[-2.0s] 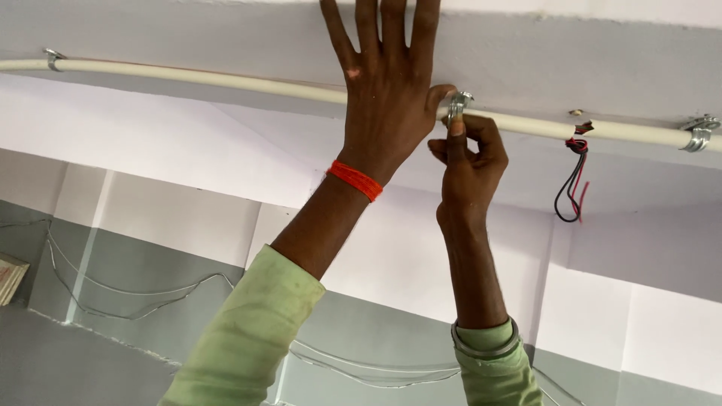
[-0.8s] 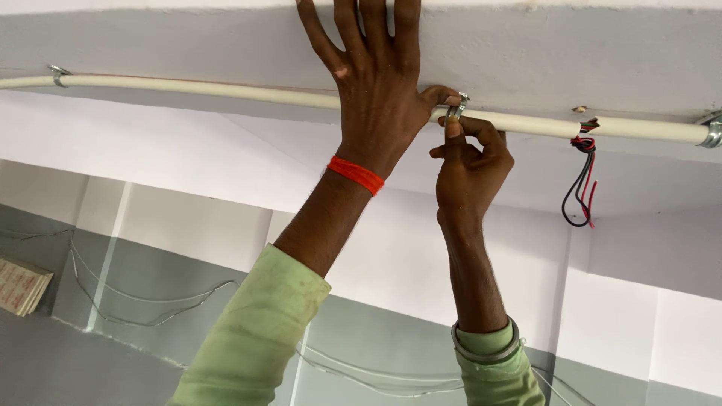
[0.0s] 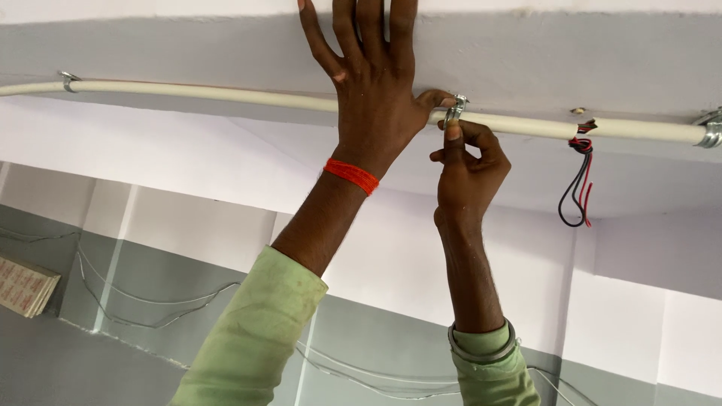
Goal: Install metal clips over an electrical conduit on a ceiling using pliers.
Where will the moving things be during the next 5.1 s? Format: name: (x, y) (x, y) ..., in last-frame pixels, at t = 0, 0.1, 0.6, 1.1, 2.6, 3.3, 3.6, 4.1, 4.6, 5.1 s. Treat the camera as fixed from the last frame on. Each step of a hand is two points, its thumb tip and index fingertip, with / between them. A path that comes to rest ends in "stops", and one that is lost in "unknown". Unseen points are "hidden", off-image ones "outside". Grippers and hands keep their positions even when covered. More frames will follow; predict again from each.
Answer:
curved silver metal clip: (453, 114) (456, 113) (453, 116) (454, 112) (441, 98) (438, 94) (437, 92) (432, 92) (439, 94) (430, 88)
left hand: (454, 93)/outside (454, 93)/outside (453, 95)/outside (452, 95)/outside (433, 95)/(429, 91) (429, 93)/(425, 84) (428, 90)/(423, 82) (426, 93)/(419, 84) (428, 90)/(421, 82) (429, 87)/(411, 71)
right hand: (452, 123)/(446, 125) (452, 119)/(446, 124) (452, 124)/(446, 125) (458, 119)/(445, 127) (455, 102)/(458, 110) (448, 96)/(454, 106) (441, 92)/(448, 101) (446, 89)/(443, 98) (455, 90)/(453, 101) (452, 82)/(436, 83)

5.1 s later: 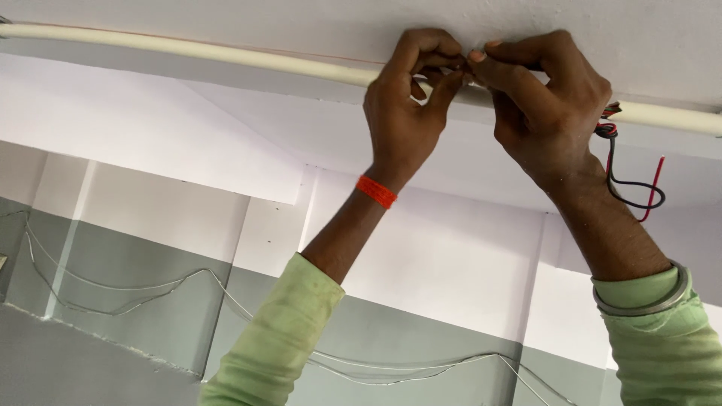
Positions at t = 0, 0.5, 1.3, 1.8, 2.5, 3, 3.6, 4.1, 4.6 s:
curved silver metal clip: (469, 68) (469, 56) (475, 67) (495, 82) (521, 102) (491, 176) (491, 126) (480, 113) (489, 105)
left hand: (464, 68)/(452, 48) (458, 64)/(453, 45) (461, 70)/(461, 51) (474, 115)/(470, 72) (482, 132)/(484, 107) (467, 180)/(468, 178) (473, 74)/outside (489, 67)/outside (470, 68)/outside
right hand: (492, 64)/(479, 62) (481, 59)/(477, 64) (496, 70)/(481, 71) (493, 90)/(481, 90) (538, 97)/(544, 94) (505, 189)/(501, 174) (478, 141)/(481, 137) (469, 128)/(472, 129) (480, 119)/(480, 113)

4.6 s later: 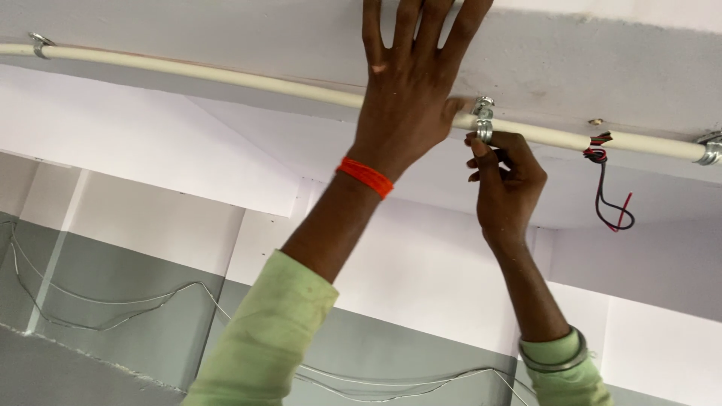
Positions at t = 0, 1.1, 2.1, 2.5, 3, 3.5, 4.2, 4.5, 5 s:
curved silver metal clip: (484, 127) (473, 122) (481, 119) (482, 118) (480, 120) (474, 128) (483, 128) (489, 122) (499, 123)
left hand: (466, 92)/outside (449, 117)/(462, 29) (457, 107)/(481, 16) (460, 118)/(489, 9) (461, 120)/(487, 23) (466, 98)/(530, 90) (459, 126)/(533, 79) (469, 118)/(545, 76) (509, 131)/(561, 62)
right hand: (474, 141)/(475, 135) (465, 134)/(464, 130) (472, 129)/(476, 130) (479, 131)/(482, 131) (480, 132)/(491, 139) (475, 139)/(480, 135) (488, 142)/(486, 136) (493, 138)/(488, 129) (504, 139)/(496, 126)

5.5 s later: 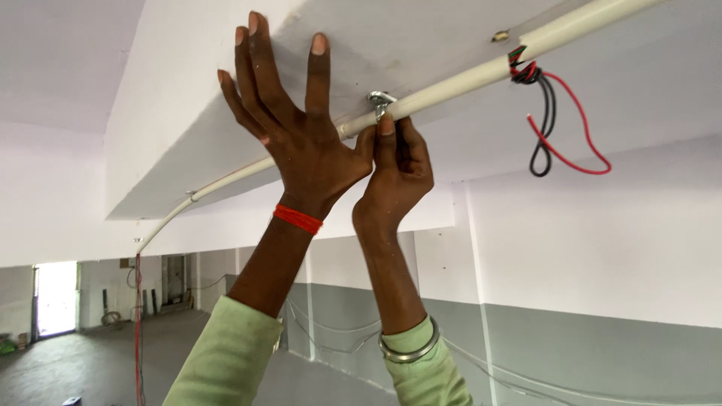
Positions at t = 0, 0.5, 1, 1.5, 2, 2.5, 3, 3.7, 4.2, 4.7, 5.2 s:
curved silver metal clip: (381, 111) (382, 108) (378, 113) (377, 122) (375, 121) (371, 121) (372, 121) (366, 122) (364, 127) stops
left hand: (371, 117)/(318, 55) (374, 118)/(314, 51) (373, 123)/(318, 60) (374, 127)/(311, 70) (377, 132)/(307, 82) (369, 127)/(303, 83) (373, 129)/(334, 82) (369, 127)/(318, 76) (365, 129)/(315, 86) (369, 133)/(317, 93) (375, 128)/(347, 104)
right hand: (388, 123)/(393, 108) (390, 121)/(393, 110) (387, 128)/(394, 115) (385, 136)/(389, 123) (405, 128)/(395, 119) (401, 123)/(392, 117) (402, 136)/(388, 128) (404, 129)/(388, 128) (397, 128)/(385, 127) (397, 144)/(386, 133) (395, 134)/(387, 136)

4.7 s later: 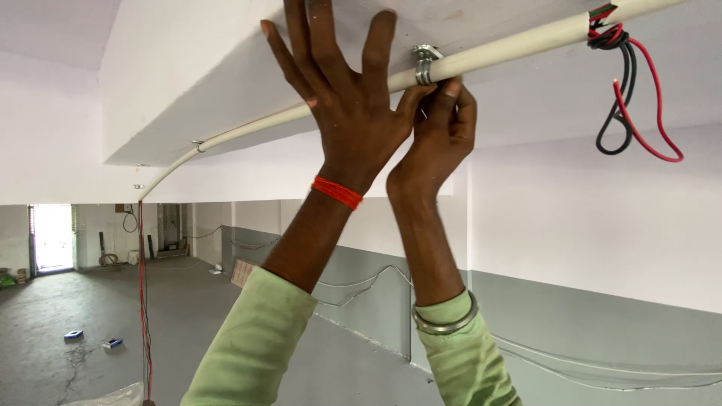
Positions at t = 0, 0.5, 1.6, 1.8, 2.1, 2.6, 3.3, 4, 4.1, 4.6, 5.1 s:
curved silver metal clip: (423, 72) (425, 69) (409, 126) (406, 138) (413, 165) hidden hidden hidden hidden (354, 158) hidden
red-handled pliers: hidden hidden hidden hidden hidden outside outside outside outside (475, 191) (467, 148)
left hand: (425, 72)/(384, 16) (435, 66)/(409, 34) (396, 117)/(410, 88) (388, 126)/(404, 102) (373, 179)/(384, 160) (320, 329)/(324, 314) outside (316, 249)/(307, 246) (317, 211)/(307, 210) (375, 140)/(360, 101) (412, 107)/(411, 61)
right hand: (454, 86)/(439, 75) (450, 76)/(438, 78) (437, 94)/(438, 70) (429, 106)/(427, 89) (422, 254)/(425, 230) outside outside outside outside (465, 213)/(476, 183) (463, 173)/(474, 141)

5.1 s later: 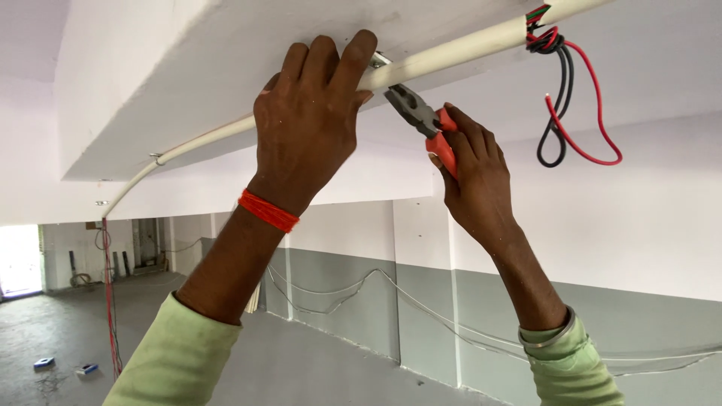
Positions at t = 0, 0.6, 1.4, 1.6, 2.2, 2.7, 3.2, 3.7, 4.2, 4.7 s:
red-handled pliers: (434, 130) (432, 120) (433, 117) (439, 109) (435, 120) (430, 147) (405, 139) (406, 140) (399, 140) (389, 142)
left hand: (374, 87)/(365, 35) (370, 83)/(356, 47) (365, 80)/(356, 46) (364, 81)/(357, 48) (363, 81)/(358, 55) (363, 81)/(359, 52) (362, 85)/(360, 64) (359, 88)/(358, 63) (352, 86)/(354, 61) (340, 87)/(351, 62)
right hand: (434, 157)/(442, 123) (428, 150)/(438, 117) (429, 147)/(439, 120) (435, 141)/(442, 104) (429, 151)/(440, 126) (430, 174)/(427, 137) (418, 168)/(394, 179) (422, 166)/(405, 185) (417, 160)/(402, 191) (408, 168)/(382, 177)

